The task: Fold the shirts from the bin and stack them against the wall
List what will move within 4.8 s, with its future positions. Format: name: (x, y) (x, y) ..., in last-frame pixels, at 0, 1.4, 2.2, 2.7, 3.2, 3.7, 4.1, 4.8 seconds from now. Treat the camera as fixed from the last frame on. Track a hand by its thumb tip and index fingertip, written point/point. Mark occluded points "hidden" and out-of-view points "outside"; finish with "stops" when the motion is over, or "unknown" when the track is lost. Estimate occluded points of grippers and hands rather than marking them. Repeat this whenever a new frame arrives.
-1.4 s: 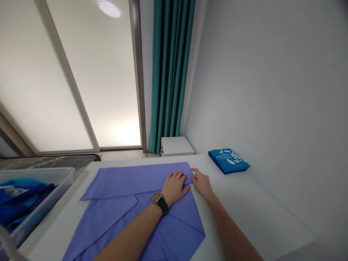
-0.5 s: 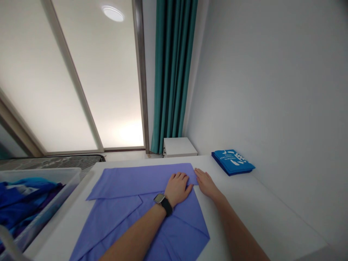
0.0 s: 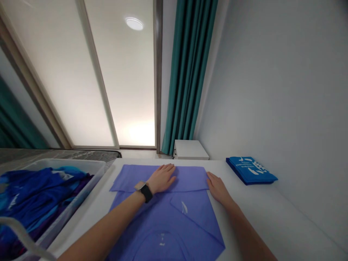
left hand: (175, 177)/(178, 168) (150, 181)/(150, 172) (148, 177)/(147, 168) (144, 176)/(141, 166) (144, 177)/(141, 166) unknown
right hand: (209, 179)/(206, 173) (192, 179)/(196, 170) (196, 179)/(200, 170) (196, 179)/(200, 170) (180, 178)/(183, 168) (160, 178)/(165, 168) (186, 177)/(189, 168) (189, 177)/(192, 168)

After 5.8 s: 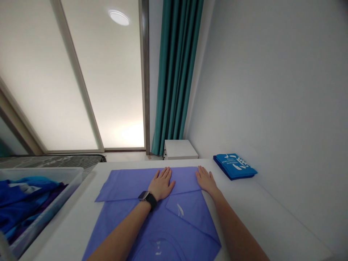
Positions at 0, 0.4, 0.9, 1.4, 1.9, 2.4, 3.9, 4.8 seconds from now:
purple T-shirt: (156, 211) (156, 211) (156, 211) (156, 211) (156, 211) (157, 213) (157, 200) (157, 197)
left hand: (174, 181)/(172, 171) (174, 181)/(172, 171) (159, 182)/(156, 172) (123, 180)/(123, 173) (120, 172)/(122, 172) (119, 173)/(121, 172) (120, 168)/(123, 168) (118, 163)/(119, 161)
right hand: (197, 172)/(199, 167) (184, 176)/(185, 167) (183, 179)/(183, 170) (183, 180)/(184, 171) (183, 180)/(184, 171) (183, 179)/(183, 170) (188, 163)/(185, 164) (193, 162)/(190, 159)

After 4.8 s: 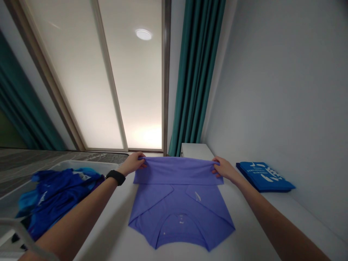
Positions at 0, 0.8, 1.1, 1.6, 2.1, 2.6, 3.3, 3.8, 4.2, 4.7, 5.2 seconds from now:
purple T-shirt: (181, 197) (180, 209) (181, 208) (181, 208) (180, 207) (181, 208) (180, 209) (179, 201) (179, 189) stops
left hand: (145, 161)/(146, 160) (129, 217)/(134, 216) (129, 213)/(131, 211) (131, 218)/(135, 217) (131, 218)/(134, 218) (131, 220)/(134, 220) (132, 221)/(133, 221) (136, 210)/(137, 211) (140, 197)/(141, 198) stops
right hand: (214, 167)/(211, 164) (228, 220)/(223, 217) (229, 216)/(224, 213) (229, 222)/(224, 219) (229, 221)/(223, 217) (231, 221)/(224, 218) (236, 230)/(228, 226) (229, 218)/(222, 214) (223, 202)/(215, 196) (223, 206)/(217, 201) (199, 204)/(195, 198)

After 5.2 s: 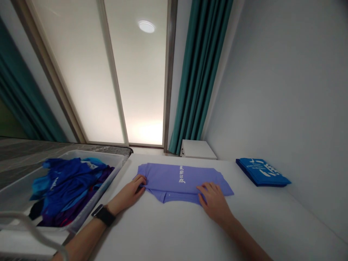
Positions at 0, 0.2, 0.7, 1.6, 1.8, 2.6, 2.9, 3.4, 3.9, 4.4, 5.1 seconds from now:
purple T-shirt: (182, 182) (183, 183) (182, 184) (189, 184) (190, 184) (186, 186) stops
left hand: (144, 187)/(146, 188) (144, 187)/(146, 188) (143, 186)/(146, 186) (140, 179)/(141, 176) (147, 174)/(144, 172) (148, 169)/(151, 167) (141, 161)/(147, 162) (146, 165)/(148, 165) (147, 167)/(144, 170) (146, 169)/(143, 173) (149, 167)/(151, 162)
right hand: (201, 194)/(197, 189) (171, 192)/(167, 190) (146, 188)/(146, 185) (158, 164)/(158, 165) (160, 160)/(160, 162) (149, 192)/(147, 192) (148, 193)/(146, 192) (146, 188)/(144, 180) unknown

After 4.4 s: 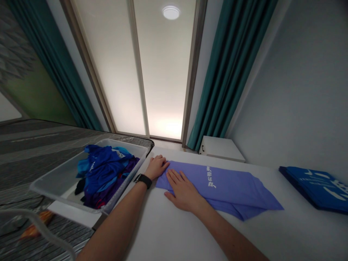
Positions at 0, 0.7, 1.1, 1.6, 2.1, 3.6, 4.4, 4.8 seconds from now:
purple T-shirt: (213, 188) (215, 188) (213, 187) (210, 184) (206, 185) (200, 183) (200, 183) (196, 182)
left hand: (169, 163)/(165, 167) (172, 162)/(174, 157) (183, 175)/(181, 163) (180, 173)/(180, 161) (178, 171)/(178, 160) (176, 172)/(174, 162) (190, 180)/(189, 167) (186, 178)/(185, 166)
right hand: (165, 192)/(167, 173) (185, 172)/(186, 162) (186, 173)/(189, 163) (190, 171)/(195, 162) (215, 176)/(218, 167) (220, 181)/(220, 171) (223, 180)/(224, 171) (224, 181)/(224, 171)

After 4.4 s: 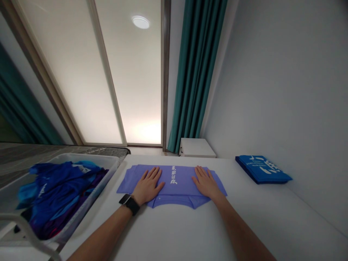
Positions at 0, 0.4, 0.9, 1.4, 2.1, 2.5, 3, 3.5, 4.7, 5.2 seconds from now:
purple T-shirt: (173, 184) (170, 184) (167, 183) (168, 184) (166, 183) (162, 183) (163, 183) (166, 183) stops
left hand: (163, 183)/(162, 171) (159, 183)/(159, 171) (188, 191)/(190, 186) (216, 197)/(213, 194) (201, 167)/(198, 171) (189, 160)/(186, 163) (184, 160)/(182, 160) (199, 162)/(203, 169) (200, 195)/(203, 185) (201, 195)/(202, 183)
right hand: (193, 177)/(195, 169) (194, 178)/(195, 169) (208, 178)/(204, 171) (218, 176)/(211, 172) (225, 171)/(219, 167) (216, 174)/(212, 169) (210, 170)/(206, 165) (206, 160)/(203, 163) (201, 164)/(201, 167) (203, 166)/(198, 165)

